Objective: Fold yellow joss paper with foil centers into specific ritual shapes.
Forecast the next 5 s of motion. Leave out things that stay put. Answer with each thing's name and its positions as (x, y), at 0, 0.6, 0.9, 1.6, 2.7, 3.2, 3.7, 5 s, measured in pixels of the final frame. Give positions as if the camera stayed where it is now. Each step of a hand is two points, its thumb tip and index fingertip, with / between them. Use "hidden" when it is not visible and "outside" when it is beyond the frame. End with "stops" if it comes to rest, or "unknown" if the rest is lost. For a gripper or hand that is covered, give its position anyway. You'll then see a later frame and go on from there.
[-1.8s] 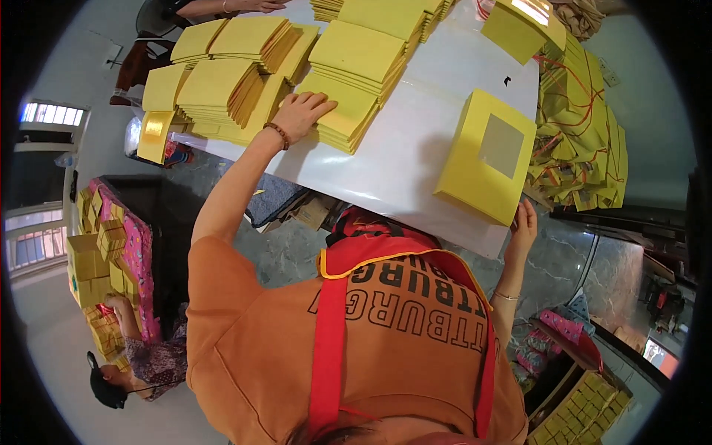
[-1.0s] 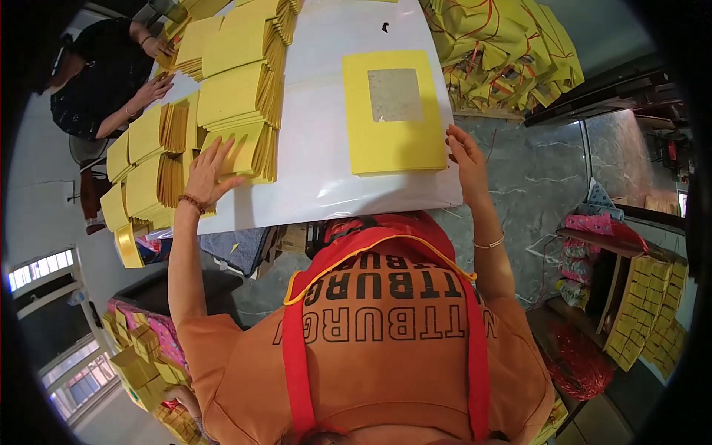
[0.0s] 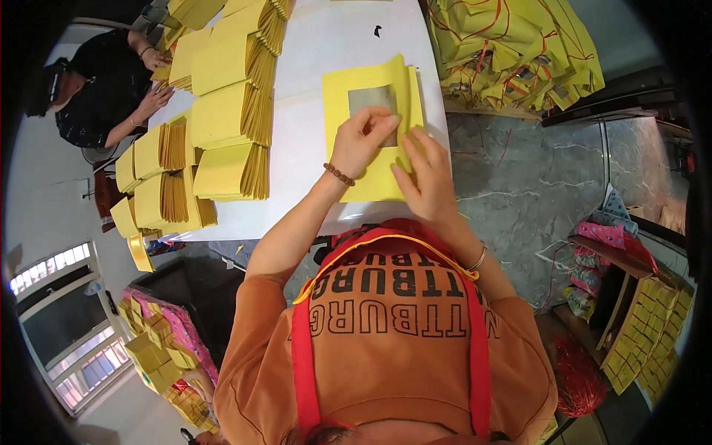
left hand: (392, 120)/(390, 118) (384, 113)/(388, 120) (381, 113)/(384, 119) (390, 112)/(389, 117) (395, 121)/(392, 111) (389, 114)/(393, 110) (382, 116)/(385, 104) (394, 118)/(389, 102)
right hand: (399, 167)/(413, 135) (388, 172)/(396, 142) (406, 160)/(415, 132) (392, 136)/(397, 114) (396, 141)/(396, 116) stops

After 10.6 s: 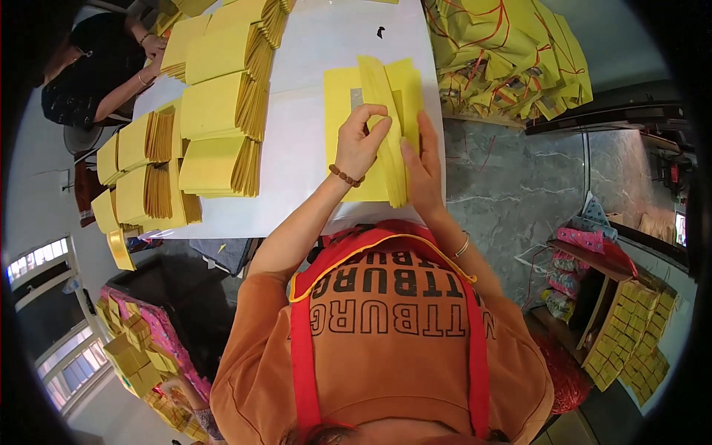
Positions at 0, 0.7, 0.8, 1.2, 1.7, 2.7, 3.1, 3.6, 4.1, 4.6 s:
bunch of yellow joss paper sheets with foil center: (376, 131) (373, 131) (373, 131) (384, 122) (391, 142) (377, 136) (378, 139) stops
left hand: (386, 122)/(384, 116) (379, 110)/(372, 88) (376, 109)/(370, 89) (315, 119)/(311, 88) (357, 153)/(342, 123) (345, 155)/(333, 135) (348, 153)/(318, 121) (373, 146)/(368, 112) (395, 160)/(392, 126) (376, 155)/(376, 122)
right hand: (403, 143)/(413, 115) (399, 135)/(395, 115) (400, 135)/(395, 115) (426, 134)/(418, 112) (432, 150)/(424, 129) (417, 157)/(424, 136) (415, 154)/(417, 135) (416, 151)/(421, 131) (395, 173)/(401, 141) unknown

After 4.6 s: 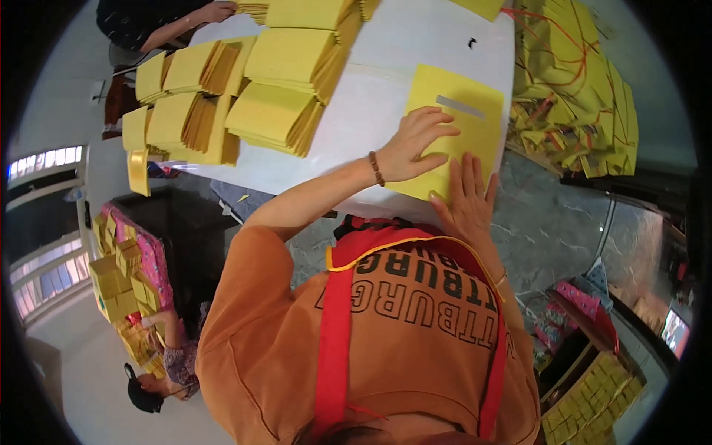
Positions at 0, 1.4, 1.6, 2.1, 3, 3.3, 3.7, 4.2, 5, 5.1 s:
bunch of yellow joss paper sheets with foil center: (447, 147) (280, 105) (284, 106) (277, 106) (278, 100) stops
left hand: (443, 159)/(455, 129) (274, 119)/(285, 102) (261, 115)/(263, 92) (257, 128)/(258, 119) (269, 149)/(266, 133) (269, 147)/(266, 132) (269, 147)/(265, 129) (269, 146)/(266, 125) (273, 142)/(270, 119) (274, 142)/(270, 118)

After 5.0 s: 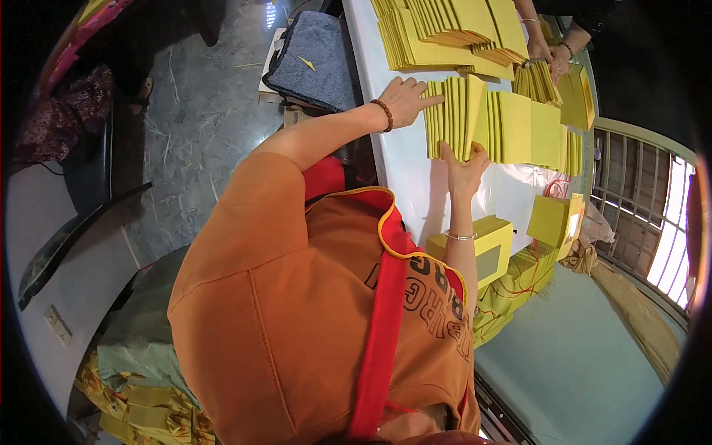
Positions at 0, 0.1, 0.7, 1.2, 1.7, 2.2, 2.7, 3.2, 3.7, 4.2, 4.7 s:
left hand: (413, 103)/(440, 99) (413, 103)/(441, 99) (416, 103)/(446, 102) (418, 111)/(441, 109) (435, 134)/(445, 111) (434, 134)/(443, 112) (438, 104)/(446, 94) (456, 160)/(473, 164) (474, 227)/(482, 206) (476, 221)/(462, 216) (477, 257)/(491, 256)
right hand: (442, 145)/(472, 146) (443, 144)/(472, 146) (462, 142)/(474, 147) (442, 145)/(473, 147) (446, 146)/(475, 147) (445, 145)/(474, 147) (439, 145)/(472, 146) (464, 170)/(488, 167) (487, 283)/(494, 279) (465, 288)/(456, 273) (468, 297)/(465, 281)

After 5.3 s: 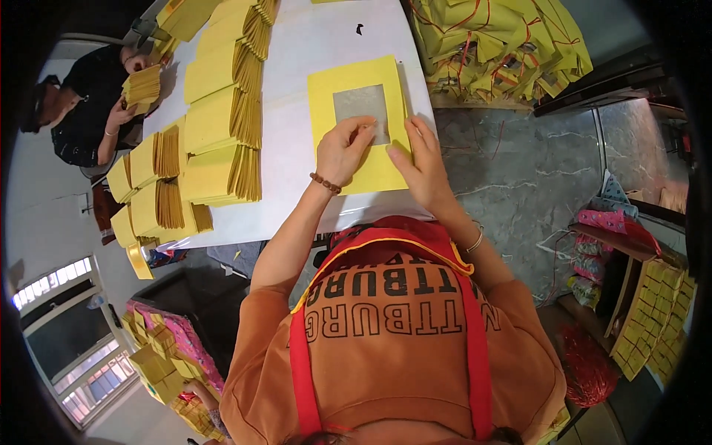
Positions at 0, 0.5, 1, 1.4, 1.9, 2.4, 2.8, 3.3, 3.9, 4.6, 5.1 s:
left hand: (369, 131)/(370, 124) (367, 118)/(368, 118) (362, 116)/(368, 122) (361, 115)/(366, 123) (380, 115)/(379, 118) (380, 119)/(374, 111) (375, 122)/(373, 111) (370, 119)/(361, 98) (376, 123)/(365, 103) (368, 121)/(367, 105) (378, 120)/(354, 90)
right hand: (392, 152)/(408, 122) (365, 168)/(373, 129) (372, 162)/(382, 127) (394, 139)/(405, 104) (382, 132)/(387, 114) (369, 152)/(381, 113) (375, 151)/(382, 112) (370, 154)/(382, 111) (373, 161)/(383, 112) (372, 160)/(384, 112) (388, 136)/(385, 112)

